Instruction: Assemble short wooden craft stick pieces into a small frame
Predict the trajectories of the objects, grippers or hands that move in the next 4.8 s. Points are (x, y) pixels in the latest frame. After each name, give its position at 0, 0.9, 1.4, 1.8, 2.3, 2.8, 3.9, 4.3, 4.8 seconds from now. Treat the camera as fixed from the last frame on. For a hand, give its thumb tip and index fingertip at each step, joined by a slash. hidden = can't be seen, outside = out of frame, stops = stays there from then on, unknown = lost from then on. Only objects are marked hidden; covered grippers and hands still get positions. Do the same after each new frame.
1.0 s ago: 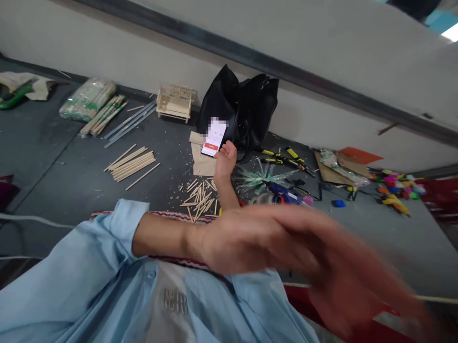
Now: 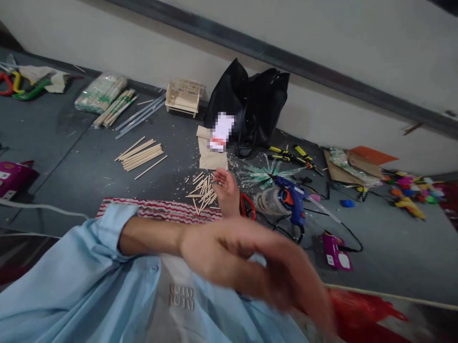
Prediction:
scissors with yellow and red handles: (246, 203) (233, 198) (236, 198) (238, 198) (247, 200) (244, 209) (239, 202) (238, 203) (243, 204)
left hand: (261, 235)/(272, 249) (202, 161)/(203, 164) (201, 162)/(201, 163) (201, 163)/(203, 165) (200, 166)/(201, 169) (198, 168)/(199, 169) (191, 145)/(191, 154) (183, 135)/(189, 148) (205, 169)/(205, 171)
right hand: (214, 184)/(217, 169) (233, 205)/(238, 192) (236, 207)/(243, 190) (234, 208)/(241, 192) (233, 210)/(247, 192) (230, 208)/(242, 192) (232, 204)/(241, 191) (233, 204)/(244, 192) (211, 201)/(206, 197)

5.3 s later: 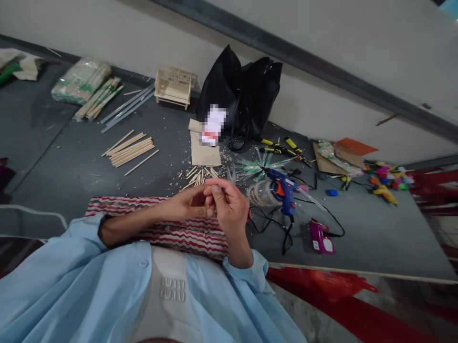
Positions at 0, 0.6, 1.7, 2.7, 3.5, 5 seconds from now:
left hand: (216, 209)/(213, 203) (172, 152)/(182, 155) (168, 157)/(174, 167) (207, 189)/(213, 166) (191, 177)/(194, 170) (196, 181)/(198, 182)
right hand: (213, 185)/(205, 182) (183, 199)/(197, 165) (214, 181)/(216, 162) (209, 174)/(208, 163) (202, 185)/(202, 159) (194, 186)/(191, 174)

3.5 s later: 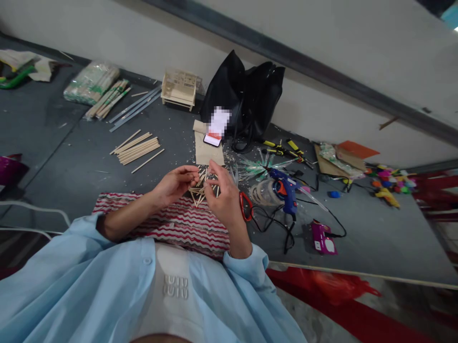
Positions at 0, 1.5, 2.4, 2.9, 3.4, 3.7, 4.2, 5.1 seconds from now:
left hand: (196, 176)/(198, 169) (201, 179)/(203, 180) (203, 181)/(207, 179) (159, 137)/(154, 156) (197, 173)/(201, 168) (177, 161)/(180, 160) (177, 166)/(179, 168) (171, 165)/(175, 167)
right hand: (207, 183)/(208, 158) (199, 184)/(196, 173) (209, 175)/(196, 177) (214, 211)/(230, 194) (286, 240)/(283, 234) (273, 256)/(271, 241) (229, 175)/(226, 170) (291, 218)/(287, 220)

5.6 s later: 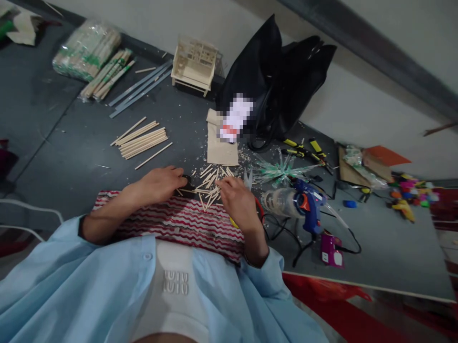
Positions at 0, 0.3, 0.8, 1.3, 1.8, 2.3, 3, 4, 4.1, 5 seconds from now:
bunch of short wooden sticks: (210, 186) (210, 186) (213, 186) (214, 189) (218, 185) (206, 167) (187, 170) (197, 171) (200, 173) (195, 176)
left hand: (172, 186)/(178, 188) (174, 187)/(177, 190) (206, 169)/(207, 162) (214, 174)/(215, 170) (211, 172)/(214, 168) (206, 155)/(214, 157) (199, 150)/(204, 152) (204, 148)/(211, 160) (207, 149)/(212, 163) (204, 153)/(206, 160)
right hand: (222, 188)/(215, 183) (220, 186)/(218, 187) (228, 175)/(230, 173) (228, 174)/(228, 172) (234, 170)/(231, 172) (213, 166)/(213, 167) (230, 167)/(227, 166) (221, 169)/(220, 172) (212, 166)/(212, 168) (206, 164)/(208, 169)

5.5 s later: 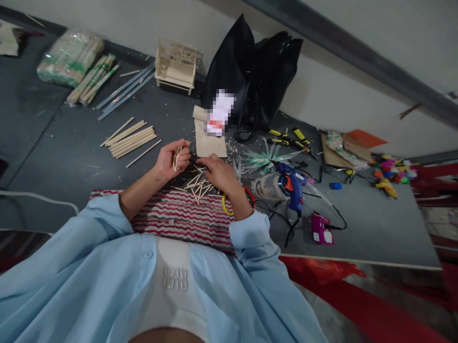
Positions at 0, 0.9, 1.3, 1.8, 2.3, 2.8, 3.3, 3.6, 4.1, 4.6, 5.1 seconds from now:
bunch of short wooden sticks: (177, 157) (184, 159) (174, 157) (182, 161) (175, 165) (175, 165) (183, 169) (185, 168) (183, 166) stops
left hand: (183, 142)/(186, 144) (185, 135)/(194, 147) (176, 134)/(179, 138) (187, 140)/(192, 148) (183, 141)/(187, 146) (186, 141)/(189, 146) (199, 149)/(196, 155) (198, 150)/(195, 153) (196, 151)/(195, 152) (196, 150)/(195, 152) (194, 146)/(194, 149)
right hand: (208, 169)/(196, 163) (193, 158)/(196, 162) (193, 160)/(197, 162) (195, 156)/(196, 158) (201, 178)/(200, 167) (205, 172)/(204, 173) (198, 161)/(197, 165) (221, 147)/(216, 136) (218, 136)/(214, 123) (214, 129)/(211, 118) (213, 138)/(207, 124)

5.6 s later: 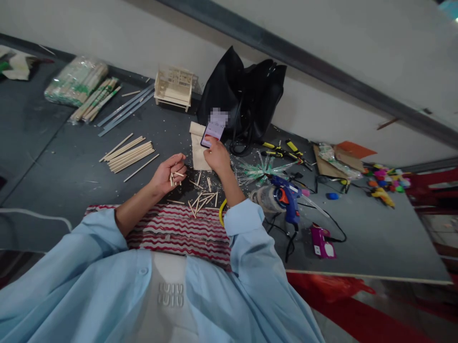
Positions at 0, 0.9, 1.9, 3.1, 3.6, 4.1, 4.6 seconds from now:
bunch of short wooden sticks: (175, 177) (174, 179) (175, 182) (178, 183) (174, 175) (173, 180) (170, 186)
left hand: (182, 154)/(184, 159) (184, 157)/(185, 159) (182, 157)/(182, 162) (196, 164)/(190, 169) (182, 153)/(180, 164) (191, 159)/(182, 165) (186, 160)/(179, 166)
right hand: (209, 151)/(204, 139) (210, 141)/(207, 131) (210, 186)/(211, 189) (192, 176)/(195, 180) (201, 185)/(200, 187) (198, 192)/(193, 187) (201, 202)/(198, 199)

